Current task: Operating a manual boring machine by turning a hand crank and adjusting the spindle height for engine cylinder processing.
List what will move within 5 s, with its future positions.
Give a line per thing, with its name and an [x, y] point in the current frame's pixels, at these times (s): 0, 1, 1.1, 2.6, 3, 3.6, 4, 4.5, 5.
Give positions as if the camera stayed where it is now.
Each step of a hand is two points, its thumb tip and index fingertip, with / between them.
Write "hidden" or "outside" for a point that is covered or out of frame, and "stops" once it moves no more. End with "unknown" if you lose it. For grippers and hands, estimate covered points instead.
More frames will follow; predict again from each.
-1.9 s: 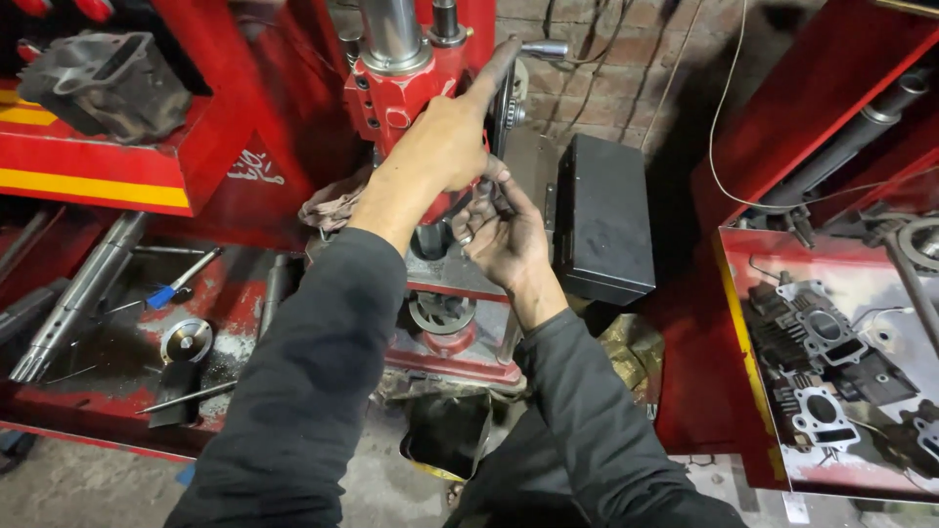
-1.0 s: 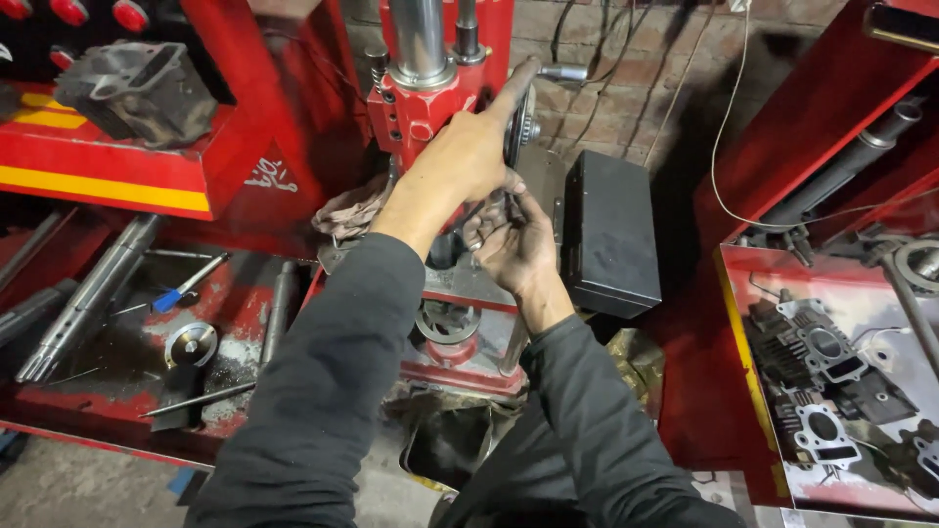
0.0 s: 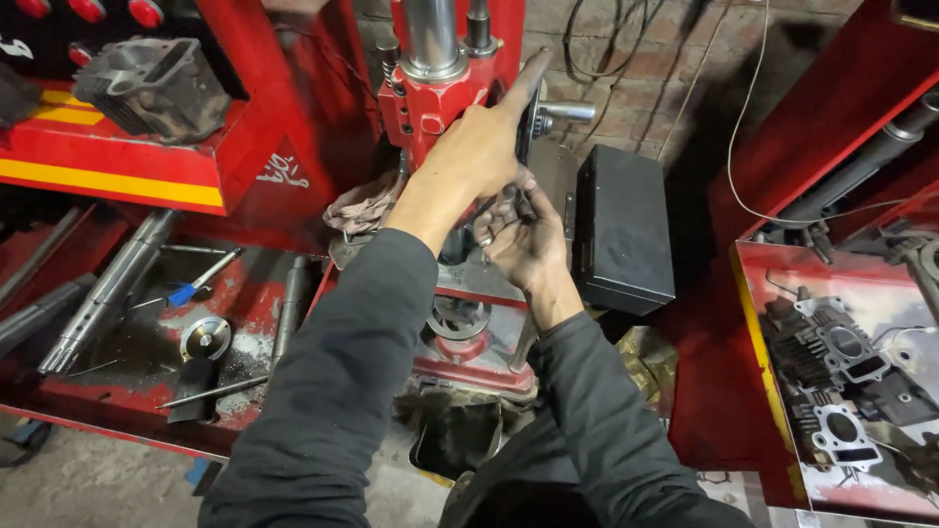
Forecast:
left hand: [518, 180]/[544, 49] [513, 174]/[542, 51] [518, 178]/[541, 54] [522, 178]/[542, 55] [521, 177]/[542, 54] [517, 174]/[543, 49] [499, 162]/[544, 54] [491, 161]/[543, 54] [506, 167]/[543, 52]

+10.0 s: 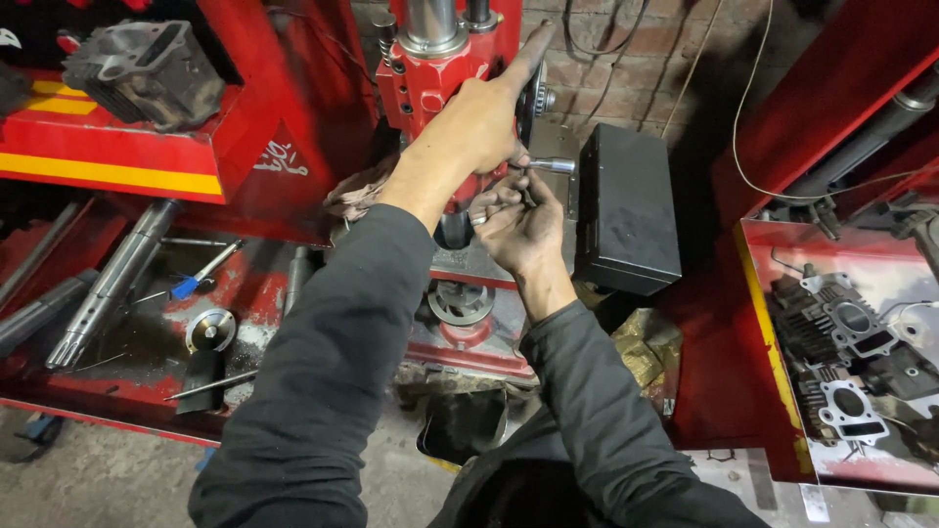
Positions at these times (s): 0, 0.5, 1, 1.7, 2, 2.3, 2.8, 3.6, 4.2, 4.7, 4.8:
left hand: [494, 140]/[544, 23] [502, 148]/[545, 23] [499, 148]/[545, 24] [494, 146]/[547, 25] [495, 145]/[545, 26] [498, 145]/[545, 22] [509, 152]/[544, 23] [510, 153]/[545, 21] [504, 147]/[547, 20] [517, 157]/[543, 23] [515, 154]/[544, 22]

